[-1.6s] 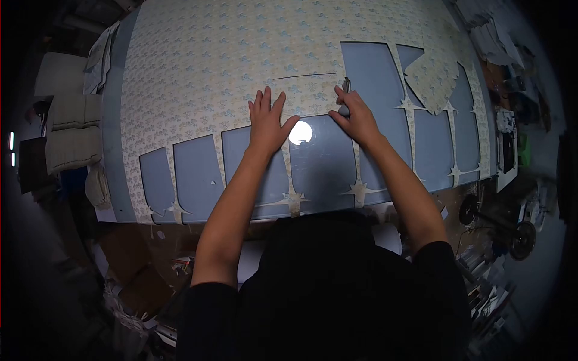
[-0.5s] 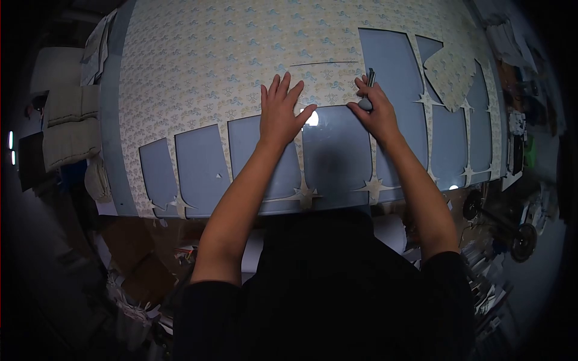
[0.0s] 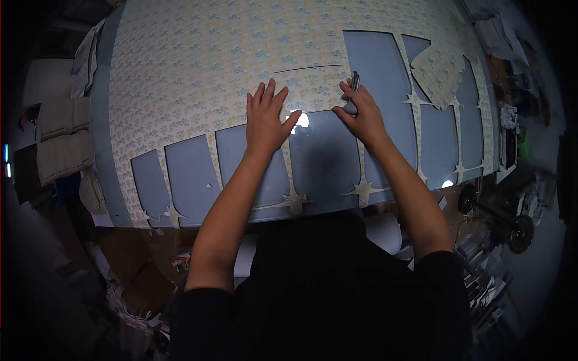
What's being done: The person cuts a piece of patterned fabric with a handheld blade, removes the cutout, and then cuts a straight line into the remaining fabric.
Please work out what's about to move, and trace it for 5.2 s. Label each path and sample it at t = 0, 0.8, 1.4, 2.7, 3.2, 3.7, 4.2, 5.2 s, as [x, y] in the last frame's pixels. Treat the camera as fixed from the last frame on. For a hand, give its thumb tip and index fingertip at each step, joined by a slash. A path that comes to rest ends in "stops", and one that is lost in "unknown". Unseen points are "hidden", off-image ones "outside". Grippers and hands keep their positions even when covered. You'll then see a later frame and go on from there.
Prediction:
right hand: [337, 109]/[342, 84] [337, 108]/[343, 83] [337, 108]/[342, 83] [338, 108]/[342, 84] [338, 108]/[346, 98] [339, 108]/[343, 85] stops

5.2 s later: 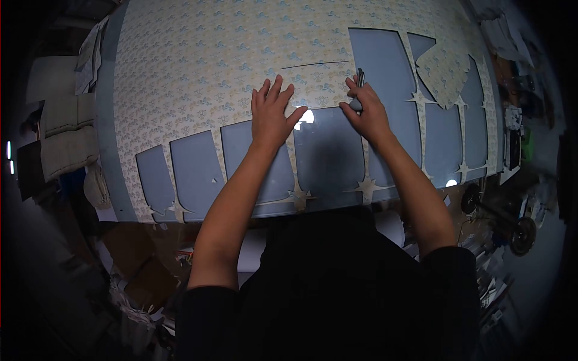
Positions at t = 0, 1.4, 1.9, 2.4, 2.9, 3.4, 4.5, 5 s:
grey utility knife: [358, 90] [359, 90] [402, 113] [368, 102] [364, 103] [363, 108] [367, 93] [373, 93]
right hand: [344, 104]/[348, 81] [345, 105]/[348, 80] [386, 110]/[395, 102] [362, 105]/[367, 98] [359, 106]/[365, 99] [356, 105]/[361, 101] [364, 97]/[364, 91] [368, 97]/[368, 91]

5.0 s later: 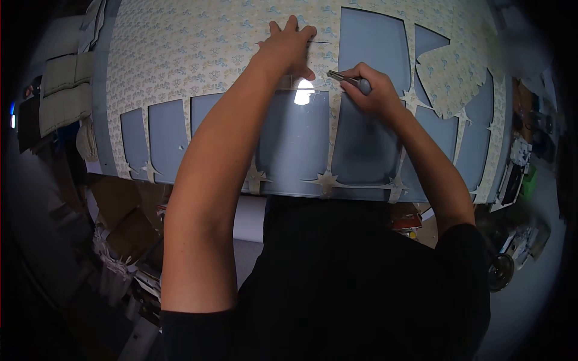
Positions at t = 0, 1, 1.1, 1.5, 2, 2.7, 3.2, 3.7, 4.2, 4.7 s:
grey utility knife: [351, 81] [342, 88] [342, 87] [344, 82] [339, 14] [338, 10] outside outside outside [341, 78]
clear plastic template: [303, 51] [299, 51] [299, 51] [301, 51] [296, 51] [295, 49] [295, 48] [291, 48] [293, 50] [301, 52]
left hand: [308, 75]/[315, 30] [323, 66]/[313, 16] [322, 66]/[313, 17] [322, 64]/[312, 16] [320, 67]/[313, 17] [316, 66]/[314, 17] [313, 67]/[315, 21] [312, 68]/[315, 18] [317, 70]/[291, 35] [298, 78]/[289, 34]
right hand: [344, 85]/[346, 78] [333, 82]/[345, 85] [332, 81]/[345, 85] [334, 76]/[346, 78] [330, 14]/[341, 9] [329, 9]/[339, 7] [328, 1]/outside [264, 2]/outside outside [341, 84]/[333, 80]

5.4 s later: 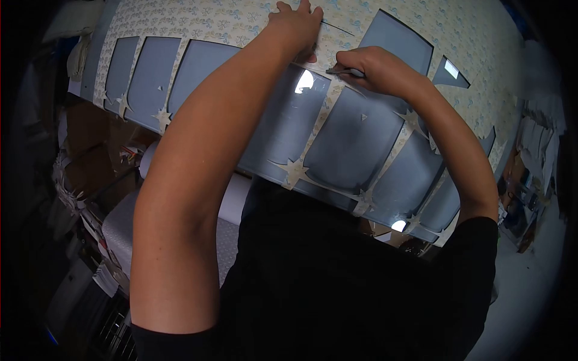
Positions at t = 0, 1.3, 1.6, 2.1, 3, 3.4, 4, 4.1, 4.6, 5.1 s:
grey utility knife: [348, 71] [301, 64] [277, 53] [272, 49] [283, 39] [279, 34] [284, 31] [287, 31] [274, 22] [274, 33]
clear plastic template: [325, 36] [323, 32] [325, 32] [324, 33] hidden hidden [328, 21] [331, 20] [324, 52] [321, 56]
left hand: [309, 61]/[322, 13] [285, 41]/[318, 15] [289, 38]/[321, 14] [286, 34]/[322, 12] unknown
right hand: [343, 75]/[345, 68] [299, 67]/[303, 60] [273, 57]/[278, 48] [263, 48]/[272, 39] [276, 45]/[280, 37] [278, 41]/[276, 32] [280, 40]/[277, 32] [284, 40]/[280, 32] [276, 32]/[264, 28] [273, 40]/[274, 36]

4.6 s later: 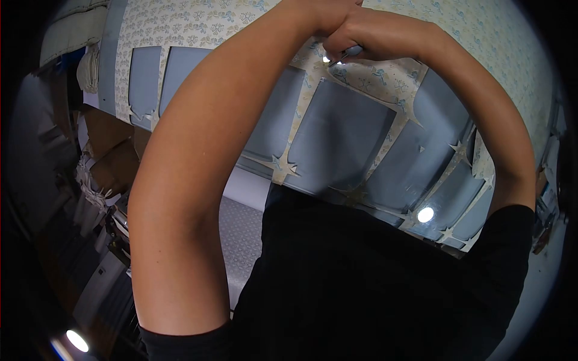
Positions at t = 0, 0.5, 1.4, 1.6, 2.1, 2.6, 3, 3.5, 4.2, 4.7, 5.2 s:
grey utility knife: [349, 52] [343, 60] [331, 78] [327, 72] [331, 58] [344, 26] [351, 12] [360, 2] [367, 70] [407, 71] [507, 223]
clear plastic template: [379, 65] [377, 71] [385, 52] [387, 55] [392, 56] [397, 53] [398, 52] [397, 49] [236, 37] [227, 44] [231, 41]
patterned fabric cutout: hidden hidden [389, 39] [389, 39] [389, 39] [389, 39] [389, 39] [389, 39] [389, 39] [386, 25] [545, 172]
left hand: [327, 34]/[356, 15] [329, 30]/[362, 11] [345, 49]/[385, 23] [347, 51]/[392, 22] [352, 50]/[396, 20] [355, 37]/[394, 25] [366, 34]/[399, 26] [365, 14]/[395, 6] [203, 11]/outside [180, 39]/[181, 25] [232, 83]/[210, 49]
right hand: [350, 65]/[338, 59] [342, 69]/[344, 64] [322, 75]/[332, 75] [320, 66]/[330, 68] [325, 50]/[335, 55] [336, 19]/[348, 22] [344, 7]/[356, 10] outside [364, 90]/[361, 79] [400, 79]/[403, 65] [508, 209]/[520, 210]

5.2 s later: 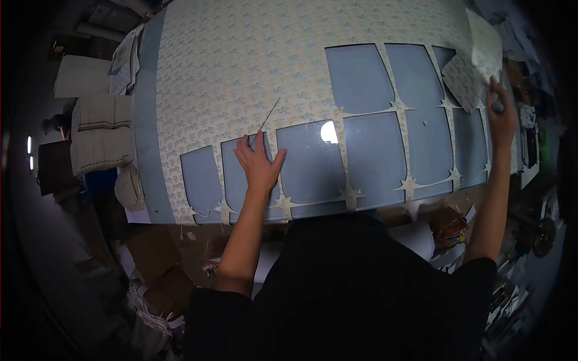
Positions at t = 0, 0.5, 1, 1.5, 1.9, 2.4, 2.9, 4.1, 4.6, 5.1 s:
grey utility knife: [497, 101] [337, 113] [359, 111] [329, 106] stops
clear plastic template: [271, 122] [288, 89] [297, 94] stops
patterned fabric cutout: [484, 50] [461, 86] stops
left hand: [284, 152]/[257, 133] [280, 109]/[274, 93] [292, 126]/[282, 104] [290, 124]/[279, 103] [291, 126]/[279, 104] stops
right hand: [489, 95]/[494, 85] [333, 124]/[331, 109] [350, 113]/[353, 107] [319, 122]/[323, 106] [320, 122]/[321, 98] [319, 122]/[322, 99] [319, 122]/[322, 97] [319, 122]/[321, 98] [320, 122]/[321, 98] [320, 123]/[323, 104]

